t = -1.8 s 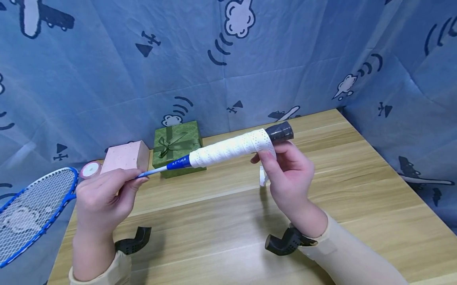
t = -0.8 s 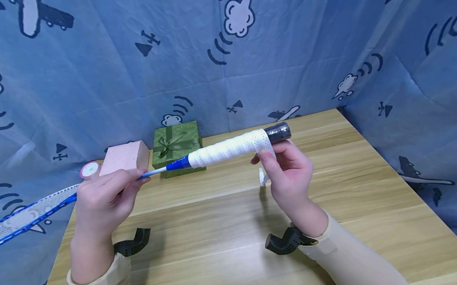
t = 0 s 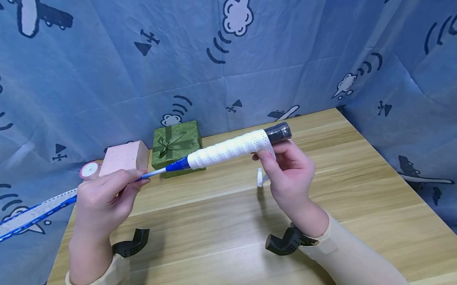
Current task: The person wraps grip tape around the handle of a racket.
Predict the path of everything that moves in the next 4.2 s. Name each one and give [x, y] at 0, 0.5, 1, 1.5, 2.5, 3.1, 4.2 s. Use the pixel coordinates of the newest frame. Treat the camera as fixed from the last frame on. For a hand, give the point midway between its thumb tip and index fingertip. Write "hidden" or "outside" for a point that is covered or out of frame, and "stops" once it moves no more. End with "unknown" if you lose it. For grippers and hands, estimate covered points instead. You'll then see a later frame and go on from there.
blue badminton racket: [151, 173] [145, 168] stops
white grip tape: [231, 148] [228, 144] [229, 145] [228, 142] stops
left hand: [152, 178] [145, 168] [139, 172] [139, 168] [143, 174] [144, 170] [141, 166]
right hand: [269, 152] [264, 148] [266, 152] [265, 149] [266, 144] [262, 142] [265, 143]

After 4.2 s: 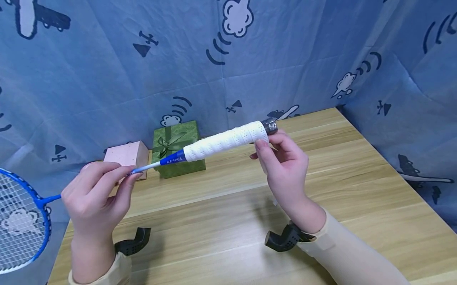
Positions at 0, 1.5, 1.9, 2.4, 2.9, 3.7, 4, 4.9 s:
left hand: [141, 167] [147, 173] [145, 172] [143, 172] [147, 175] stops

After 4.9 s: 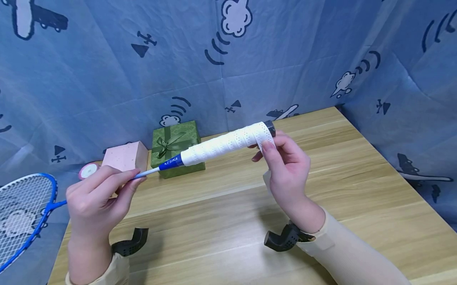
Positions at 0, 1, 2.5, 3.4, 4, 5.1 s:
left hand: [147, 177] [149, 179] [145, 171] [145, 174] [141, 166] [141, 170]

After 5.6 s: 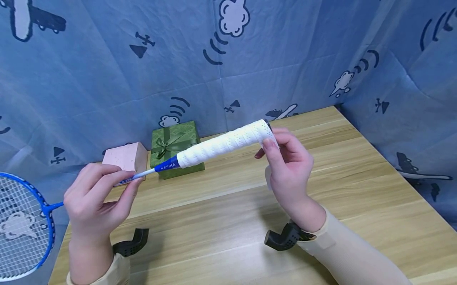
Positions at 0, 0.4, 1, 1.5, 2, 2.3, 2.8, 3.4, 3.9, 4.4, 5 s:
left hand: [142, 175] [143, 176] [144, 176] [145, 176] [146, 174] [144, 173] [144, 175] [146, 179] [149, 182] [149, 182] [146, 176]

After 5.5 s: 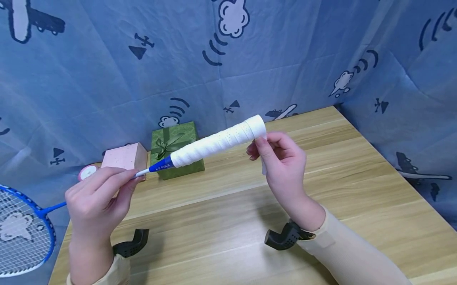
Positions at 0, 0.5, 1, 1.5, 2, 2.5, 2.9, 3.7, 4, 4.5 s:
right hand: [264, 142] [262, 144] [262, 144] [259, 145] [257, 146] [259, 144] [259, 146] [264, 143] [264, 141] [268, 128]

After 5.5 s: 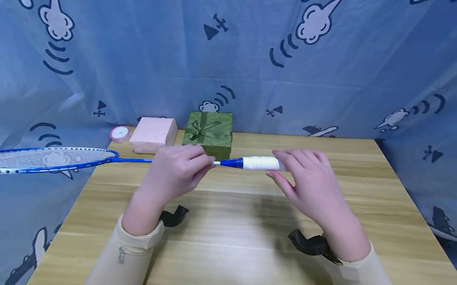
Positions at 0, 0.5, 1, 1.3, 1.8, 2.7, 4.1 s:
blue badminton racket: [216, 163] [217, 162] [209, 158] [208, 156] [203, 154] [197, 152] [195, 157]
white grip tape: [277, 164] [276, 161] [271, 153] [272, 151] [269, 147] [264, 146] [264, 158]
left hand: [221, 163] [221, 162] [215, 158] [214, 157] [209, 155] [204, 154] [202, 160]
right hand: [279, 162] [278, 160] [297, 147] [315, 142] [315, 144] [309, 146] [302, 162]

